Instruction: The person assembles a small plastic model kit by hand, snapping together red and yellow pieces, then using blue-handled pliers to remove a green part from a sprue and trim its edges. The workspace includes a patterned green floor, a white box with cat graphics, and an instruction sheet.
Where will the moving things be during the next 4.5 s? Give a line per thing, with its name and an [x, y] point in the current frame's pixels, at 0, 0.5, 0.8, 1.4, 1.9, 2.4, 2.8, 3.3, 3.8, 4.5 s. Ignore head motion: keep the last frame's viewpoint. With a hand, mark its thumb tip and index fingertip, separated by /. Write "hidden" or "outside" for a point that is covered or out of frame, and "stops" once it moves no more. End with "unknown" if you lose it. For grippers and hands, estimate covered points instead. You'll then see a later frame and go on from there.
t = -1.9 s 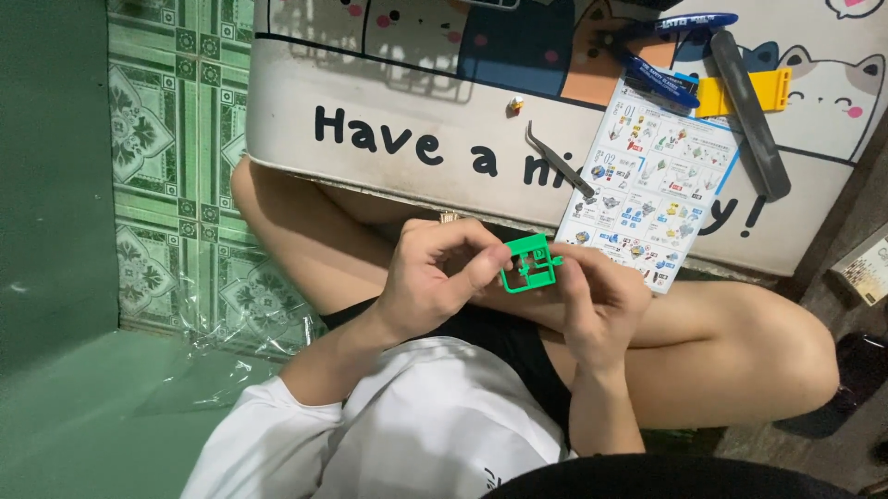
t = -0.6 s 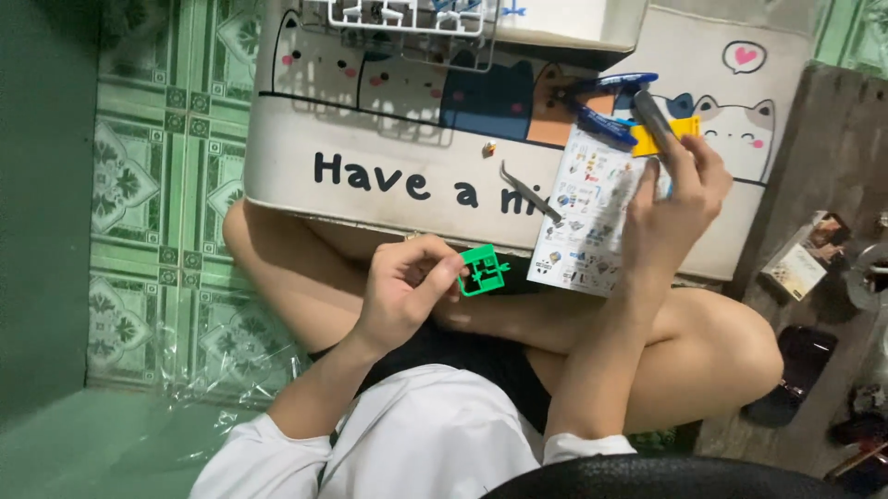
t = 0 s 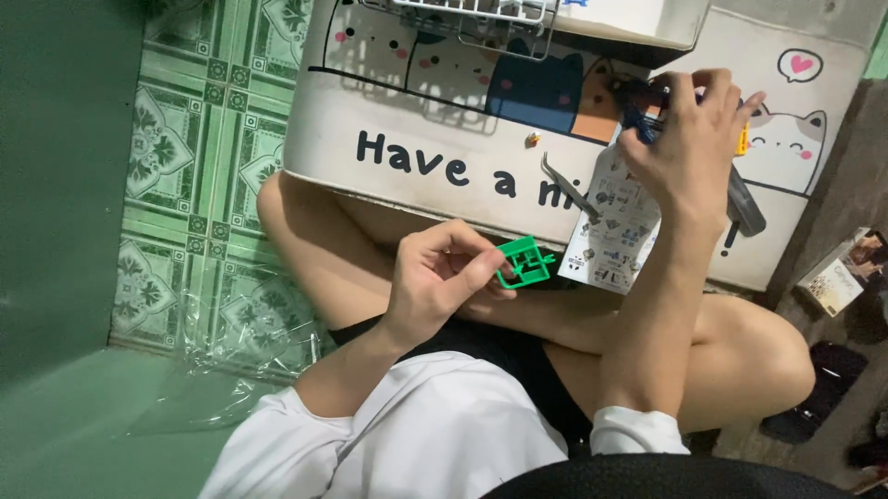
green plastic sprue: [522, 262] [521, 253] [543, 264] [552, 255] [586, 284] [602, 306] [605, 309] [609, 314] [612, 313] [617, 312]
blue-handled pliers: [640, 105] [786, 203] [671, 280] [647, 251] [624, 306] [635, 323] [636, 325] [632, 330] stops
left hand: [494, 265]/[495, 264] [505, 265]/[517, 221] [534, 262]/[540, 239] [543, 256]/[536, 248] [574, 283]/[554, 275] [586, 303]/[567, 294] [589, 307]/[572, 298] [592, 313]/[576, 305] [597, 312]/[581, 304] [604, 314]/[582, 304]
right hand: [634, 137]/[664, 85] [774, 244]/[764, 177] [641, 280]/[646, 260] [599, 258]/[650, 225] [584, 326]/[601, 276] [593, 340]/[614, 284] [591, 339]/[617, 286] [597, 348]/[614, 292] [605, 352]/[611, 291] [601, 347]/[596, 297]

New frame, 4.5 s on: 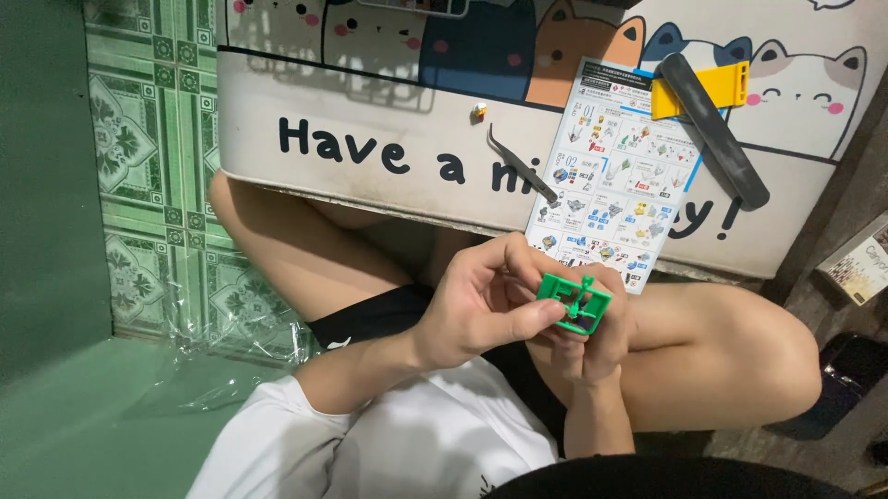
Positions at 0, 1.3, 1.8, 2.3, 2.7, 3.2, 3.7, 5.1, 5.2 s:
green plastic sprue: [573, 304] [574, 289] [572, 287] [551, 291] [549, 307] [550, 294] [557, 284] [554, 268] [553, 268]
blue-handled pliers: [584, 322] [583, 319] [579, 320] [580, 316] [582, 315] [592, 339] [573, 324] [565, 309] [565, 309]
left hand: [554, 308]/[535, 293] [556, 301]/[540, 289] [551, 293]/[540, 281] [540, 290]/[543, 268] [525, 324]/[535, 317] [521, 307]/[536, 305] [523, 308]/[537, 308] [525, 297]/[532, 293] [524, 295]/[532, 290]
right hand: [566, 338]/[567, 277] [566, 326]/[564, 283] [579, 340]/[551, 294] [578, 332]/[549, 285] [578, 328]/[554, 282] [584, 375]/[589, 319] [568, 353]/[555, 306] [573, 326]/[541, 305] [574, 325]/[543, 301]

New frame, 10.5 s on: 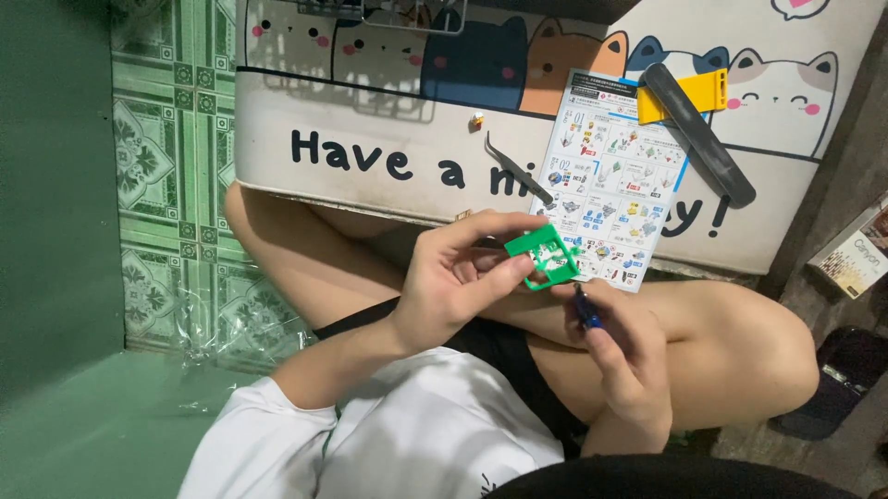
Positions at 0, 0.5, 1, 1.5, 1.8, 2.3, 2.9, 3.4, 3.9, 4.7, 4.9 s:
green plastic sprue: [542, 258] [553, 243] [546, 240] [553, 254] [566, 274] [577, 301] [582, 280] [559, 303] [554, 307] [561, 298] [554, 299]
blue-handled pliers: [587, 309] [551, 299] [553, 298] [593, 303] [630, 305] [634, 314] [621, 297] [594, 331] [585, 337] [583, 330] [578, 329]
left hand: [523, 269]/[539, 224] [525, 249]/[532, 228] [519, 258]/[528, 196] [522, 264]/[539, 202] [534, 285]/[553, 226] [546, 301]/[558, 286] [567, 286]/[569, 277] [541, 293]/[553, 294] [543, 297]/[539, 311] [545, 288]/[554, 294] [541, 288]/[544, 297]
right hand: [590, 337]/[564, 291] [567, 313]/[526, 287] [573, 311]/[523, 283] [586, 328]/[557, 295] [591, 317]/[589, 291] [584, 321]/[589, 303] [573, 302]/[569, 299] [592, 353]/[564, 314] [577, 355]/[556, 317] [578, 347]/[558, 303] [574, 348]/[550, 307]

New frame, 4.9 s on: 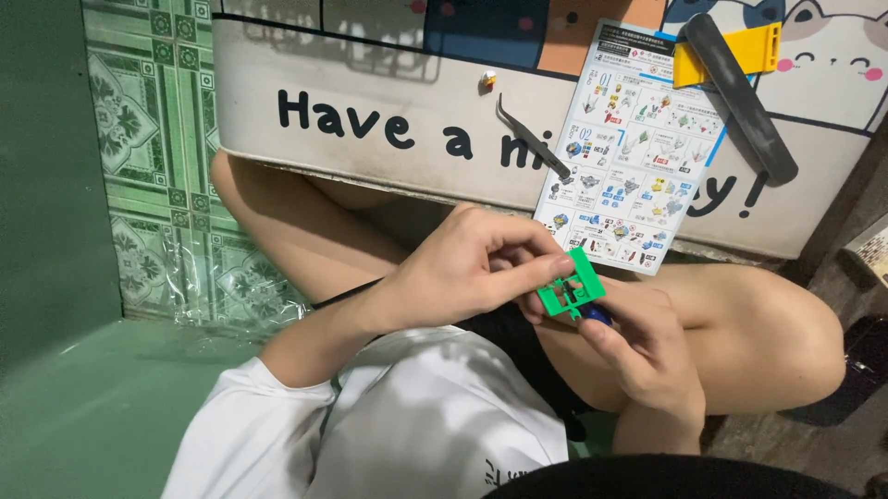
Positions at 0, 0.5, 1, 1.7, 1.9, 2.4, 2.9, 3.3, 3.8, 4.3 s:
green plastic sprue: [570, 284] [572, 215] [559, 141] [493, 74] [492, 75] [477, 77] stops
blue-handled pliers: [592, 313] [581, 248] [571, 177] [547, 203] [532, 214] [544, 338] [603, 342] [636, 366] [681, 323] [662, 260]
left hand: [556, 271]/[559, 281] [560, 190]/[573, 212] [553, 100]/[565, 113] [472, 51]/[478, 42] [464, 71]/[469, 53] [667, 193]/[692, 194] [735, 222]/[741, 212] [724, 256]/[773, 233] [600, 293]/[634, 256] [513, 252]/[487, 215]
right hand: [588, 333]/[562, 288] [582, 254]/[565, 276] [574, 177]/[557, 212] [523, 216]/[540, 180] [513, 232]/[534, 181] [512, 355]/[523, 286] [578, 363]/[590, 298] [607, 391]/[606, 323] [674, 354]/[642, 290] [657, 279]/[637, 219]

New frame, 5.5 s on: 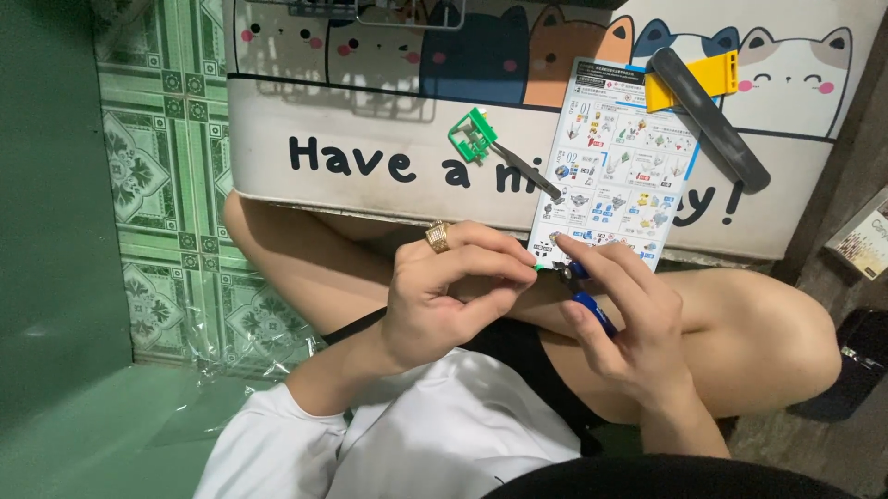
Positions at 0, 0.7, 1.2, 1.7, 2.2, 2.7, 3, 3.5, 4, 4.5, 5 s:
blue-handled pliers: [581, 287] [574, 287] [575, 299] [573, 304] [575, 308] [576, 307] [576, 303] [580, 305] [600, 311] [584, 318] [586, 326]
small green model part: [538, 268] [540, 272] [540, 285] [540, 289] [545, 296] [542, 286] [544, 283] [554, 289] [547, 291] [554, 302] [562, 316]
left hand: [515, 293]/[525, 280] [529, 282]/[529, 270] [533, 299]/[533, 283] [532, 302]/[532, 284] [538, 305]/[538, 287] [538, 287]/[534, 276] [542, 291]/[538, 280] [557, 300]/[549, 288] [549, 296]/[541, 291] [553, 307]/[548, 304] [555, 317]/[552, 319]
right hand: [563, 305]/[560, 243] [559, 300]/[554, 242] [559, 310]/[556, 244] [556, 317]/[552, 253] [565, 323]/[550, 259] [557, 324]/[564, 248] [554, 319]/[569, 249] [559, 315]/[575, 249] [577, 315]/[587, 262] [561, 331]/[574, 266] [563, 343]/[573, 277]

